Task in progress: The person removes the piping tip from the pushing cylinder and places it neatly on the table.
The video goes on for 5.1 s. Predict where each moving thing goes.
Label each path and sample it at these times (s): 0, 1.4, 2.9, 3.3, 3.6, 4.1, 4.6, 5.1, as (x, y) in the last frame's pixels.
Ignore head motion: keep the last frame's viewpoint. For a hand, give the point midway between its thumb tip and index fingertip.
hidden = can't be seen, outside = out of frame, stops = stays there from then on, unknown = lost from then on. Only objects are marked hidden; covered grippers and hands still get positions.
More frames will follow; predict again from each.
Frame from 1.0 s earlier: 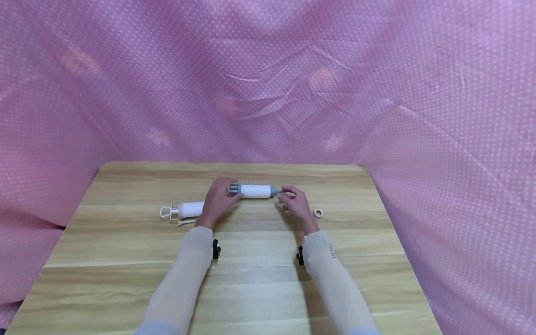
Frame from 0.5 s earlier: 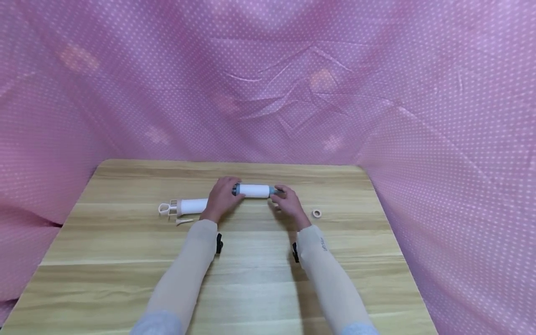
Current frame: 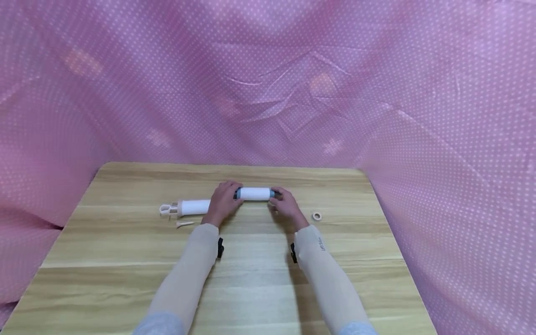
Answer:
blue screw ring cap: (272, 194) (276, 189) (277, 198) (280, 198) (280, 195) (282, 197) stops
long blue piping tip: (279, 195) (286, 189) (290, 199) (294, 199) (293, 198) (295, 197) (297, 200) (295, 202)
left hand: (240, 192) (238, 188) (230, 197) (231, 198) stops
right hand: (267, 194) (272, 186) (275, 197) (278, 195) (278, 194) (279, 194) (279, 197) (277, 199)

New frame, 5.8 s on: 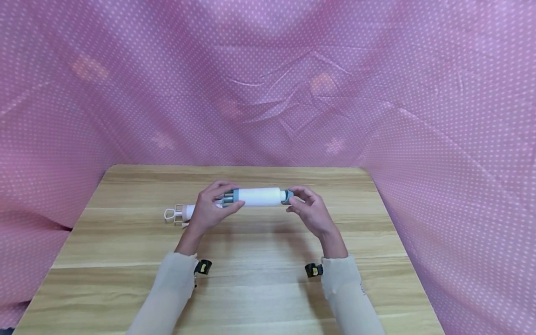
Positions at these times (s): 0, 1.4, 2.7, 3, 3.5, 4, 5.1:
blue screw ring cap: (288, 196) (287, 203) (288, 203) (285, 195) (274, 187) (265, 193) (261, 188)
long blue piping tip: (298, 199) hidden hidden hidden (283, 186) (274, 192) (271, 189)
left hand: (237, 195) (244, 184) (238, 175) (239, 178) (259, 187) (262, 194) (256, 190)
right hand: (285, 196) (286, 201) (286, 201) (283, 193) (272, 185) (264, 193) (276, 189)

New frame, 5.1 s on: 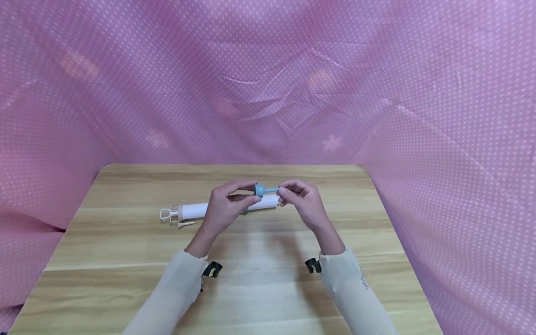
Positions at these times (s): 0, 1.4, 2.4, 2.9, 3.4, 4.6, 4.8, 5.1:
blue screw ring cap: (260, 190) (265, 194) (267, 195) (266, 193) (262, 191) (275, 189) (281, 189) (285, 187)
long blue piping tip: (270, 190) (261, 195) (259, 196) (257, 195) (254, 194) (235, 190) (225, 188) (217, 189)
left hand: (254, 191) (258, 193) (260, 195) (259, 194) (256, 193) (232, 188) (222, 186) (213, 186)
right hand: (275, 190) (271, 193) (268, 195) (265, 192) (258, 193) (272, 189) (276, 188) (281, 187)

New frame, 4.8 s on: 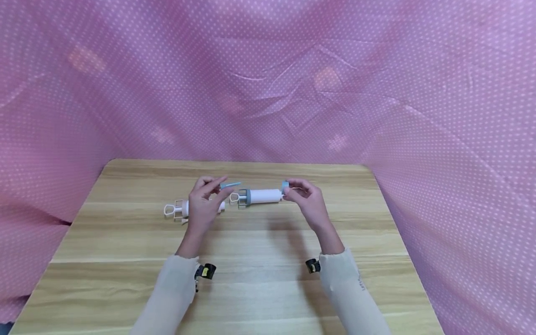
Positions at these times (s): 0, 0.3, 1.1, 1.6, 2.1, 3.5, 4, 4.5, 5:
blue screw ring cap: (286, 187) (290, 186) (299, 192) (307, 193) (312, 193) (315, 200) (316, 200) (314, 202) (313, 204)
long blue piping tip: (229, 185) (221, 186) (198, 197) (183, 207) (176, 216) (185, 228) stops
left hand: (226, 183) (217, 183) (191, 195) (173, 205) (169, 212) (177, 224) stops
right hand: (281, 186) (285, 186) (295, 190) (303, 191) (308, 191) (312, 198) stops

